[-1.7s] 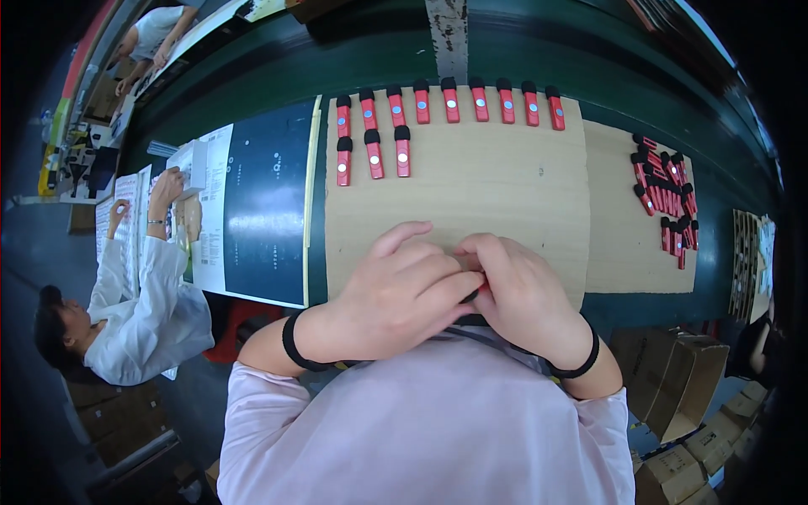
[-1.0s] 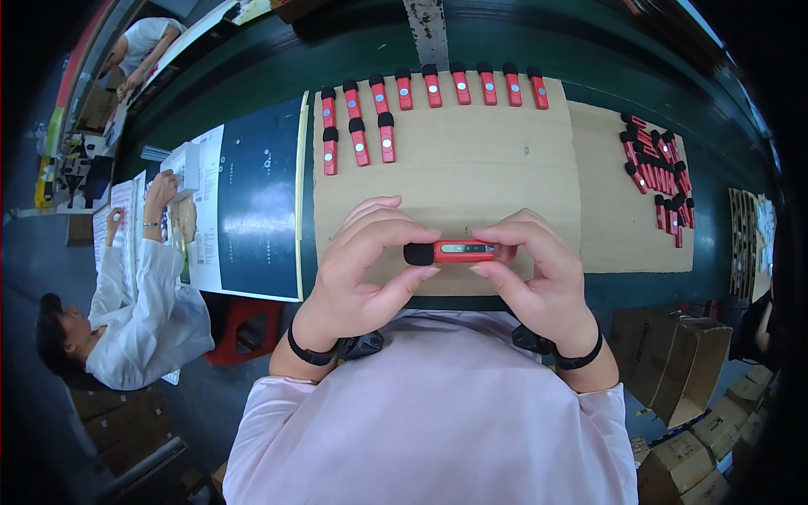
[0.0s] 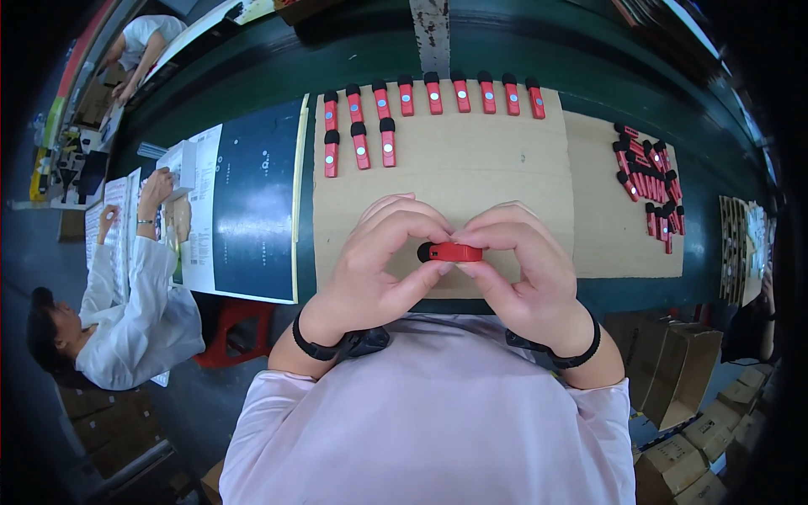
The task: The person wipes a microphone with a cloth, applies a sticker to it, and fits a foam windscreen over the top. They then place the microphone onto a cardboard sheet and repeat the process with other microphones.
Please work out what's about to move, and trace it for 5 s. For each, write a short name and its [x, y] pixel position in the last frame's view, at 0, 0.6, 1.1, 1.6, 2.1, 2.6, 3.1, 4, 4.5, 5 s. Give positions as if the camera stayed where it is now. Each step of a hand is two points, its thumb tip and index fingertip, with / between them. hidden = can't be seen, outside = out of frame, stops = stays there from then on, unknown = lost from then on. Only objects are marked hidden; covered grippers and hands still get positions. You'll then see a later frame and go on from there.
red microphone with black foam top: [451, 252] [419, 146] [414, 145] stops
red microphone with black foam top: [651, 220] [651, 220] [651, 220] [651, 220] [651, 220] [651, 220] [647, 227] [432, 247] [426, 248] [434, 248]
red microphone with black foam top: [662, 223] [662, 223] [662, 223] [662, 223] [660, 225] [654, 224] [650, 228] [506, 219] [489, 251] [496, 261]
left hand: [447, 268]/[446, 237] [335, 241]/[316, 215] [351, 249]/[320, 201] [337, 249]/[312, 200] [258, 222]/[240, 194] [269, 212]/[258, 184] [287, 212]/[281, 184] [420, 266]/[418, 241] [427, 267]/[423, 235] [436, 267]/[440, 237]
right hand: [464, 265]/[467, 243] [440, 160]/[432, 146] [431, 170]/[422, 153] [485, 194]/[479, 162] [649, 227]/[662, 221] [642, 226]/[656, 225] [639, 232]/[650, 223] [485, 258]/[487, 224] [462, 268]/[462, 236] [466, 270]/[469, 241]

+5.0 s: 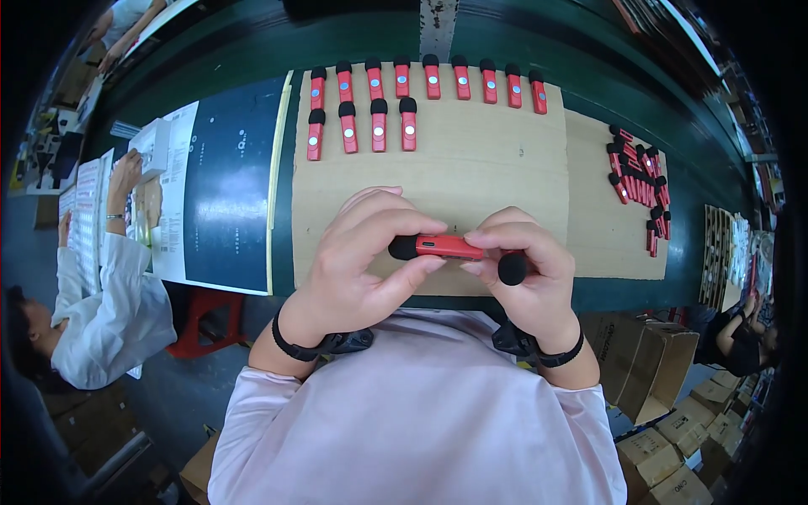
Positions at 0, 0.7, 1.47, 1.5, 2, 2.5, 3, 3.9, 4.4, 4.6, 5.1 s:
red microphone with black foam top: [437, 246] [446, 157] [443, 123] stops
red microphone with black foam top: [513, 266] [475, 178] [457, 149] [457, 149] [405, 227] [426, 242] [426, 246] [429, 249] [435, 259] [433, 262] [435, 254]
left hand: [431, 264]/[438, 231] [352, 236]/[351, 218] [294, 238]/[285, 230] [296, 238]/[286, 229] [396, 248]/[393, 215] [404, 257]/[408, 228] [409, 265]/[412, 226] [419, 268]/[418, 231] [433, 274]/[428, 241] [433, 280]/[422, 243] [424, 269]/[422, 238]
right hand: [463, 268]/[470, 237] [476, 176]/[457, 145] [469, 154]/[459, 131] [470, 154]/[459, 130] [429, 242]/[407, 189] [443, 266]/[436, 241] [446, 265]/[444, 227] [440, 269]/[446, 225] [437, 282]/[450, 243] [438, 276]/[453, 246] [448, 267]/[457, 235]

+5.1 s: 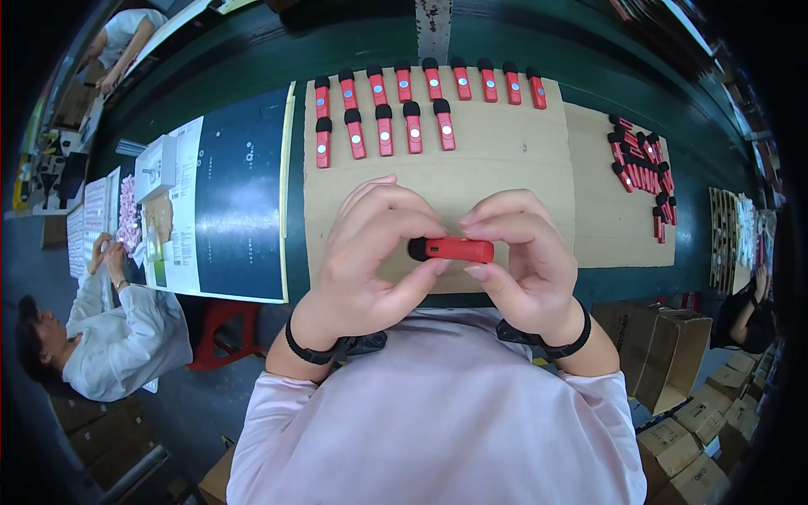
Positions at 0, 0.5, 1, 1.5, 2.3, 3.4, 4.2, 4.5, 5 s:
red microphone with black foam top: [451, 250] [478, 202] [473, 150] [472, 124] stops
red microphone with black foam top: [621, 122] [621, 122] [621, 122] [621, 122] [619, 126] [505, 252] [472, 256] [470, 254] [481, 259]
left hand: [440, 267]/[436, 236] [368, 247]/[360, 223] [304, 229]/[296, 211] [302, 229]/[295, 212] [259, 240]/[258, 226] [457, 262]/[470, 228] [455, 273]/[461, 238] [461, 270]/[466, 239] [464, 272]/[468, 240]
right hand: [463, 263]/[470, 231] [486, 214]/[483, 186] [491, 177]/[484, 161] [487, 160]/[480, 139] [627, 129]/[624, 123] [510, 271]/[512, 238] [490, 271]/[497, 238] [489, 269]/[495, 240] [476, 266]/[486, 244]

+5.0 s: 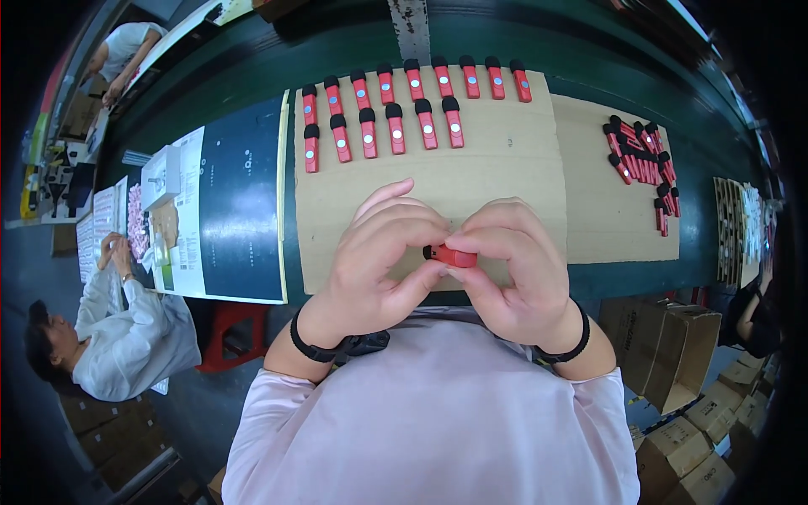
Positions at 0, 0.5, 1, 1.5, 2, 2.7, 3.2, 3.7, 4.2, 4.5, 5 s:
red microphone with black foam top: [451, 255] [491, 138] [479, 127] stops
red microphone with black foam top: [620, 168] [620, 168] [620, 168] [617, 170] [615, 171] [502, 249] [458, 251] [450, 253] [445, 249] [448, 253] [510, 208]
left hand: [443, 270]/[444, 237] [326, 240]/[311, 214] [285, 238]/[279, 223] [268, 232]/[269, 216] [277, 230]/[275, 212] [434, 267]/[441, 226] [428, 269]/[431, 233] [432, 266]/[439, 233] [430, 264]/[435, 232] [442, 264]/[444, 235] [372, 250]/[364, 217]
right hand: [452, 263]/[455, 240] [506, 166]/[500, 146] [495, 156]/[488, 142] [589, 152]/[593, 133] [622, 182]/[628, 174] [512, 262]/[513, 236] [470, 265]/[470, 231] [466, 266]/[466, 230] [465, 265]/[462, 234] [450, 259]/[450, 227] [514, 227]/[512, 194]

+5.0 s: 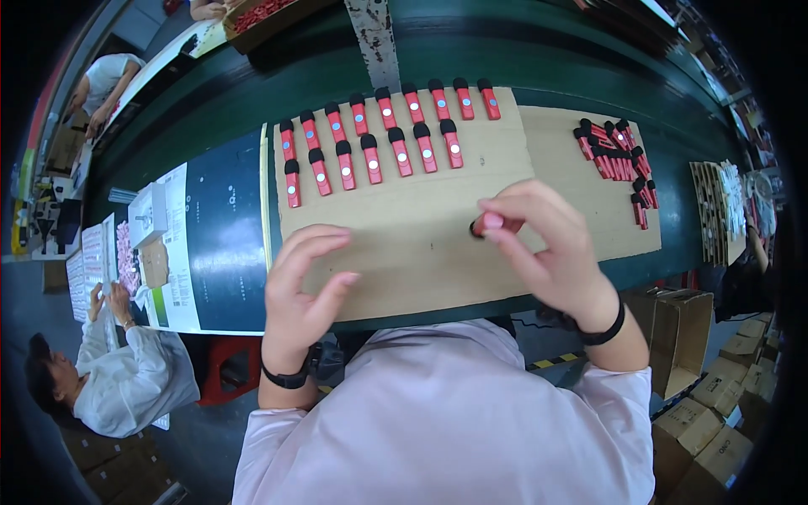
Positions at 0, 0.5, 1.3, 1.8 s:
red microphone with black foam top: [487, 225] [488, 164] [472, 144] [472, 144]
red microphone with black foam top: [583, 144] [583, 144] [583, 142] [549, 174]
left hand: [359, 278]/[349, 247] [271, 262]/[265, 248] [274, 255]/[271, 240] [324, 258]/[319, 234]
right hand: [492, 243]/[487, 213] [497, 185]/[495, 171] [585, 149]/[594, 144] [553, 187]/[557, 171]

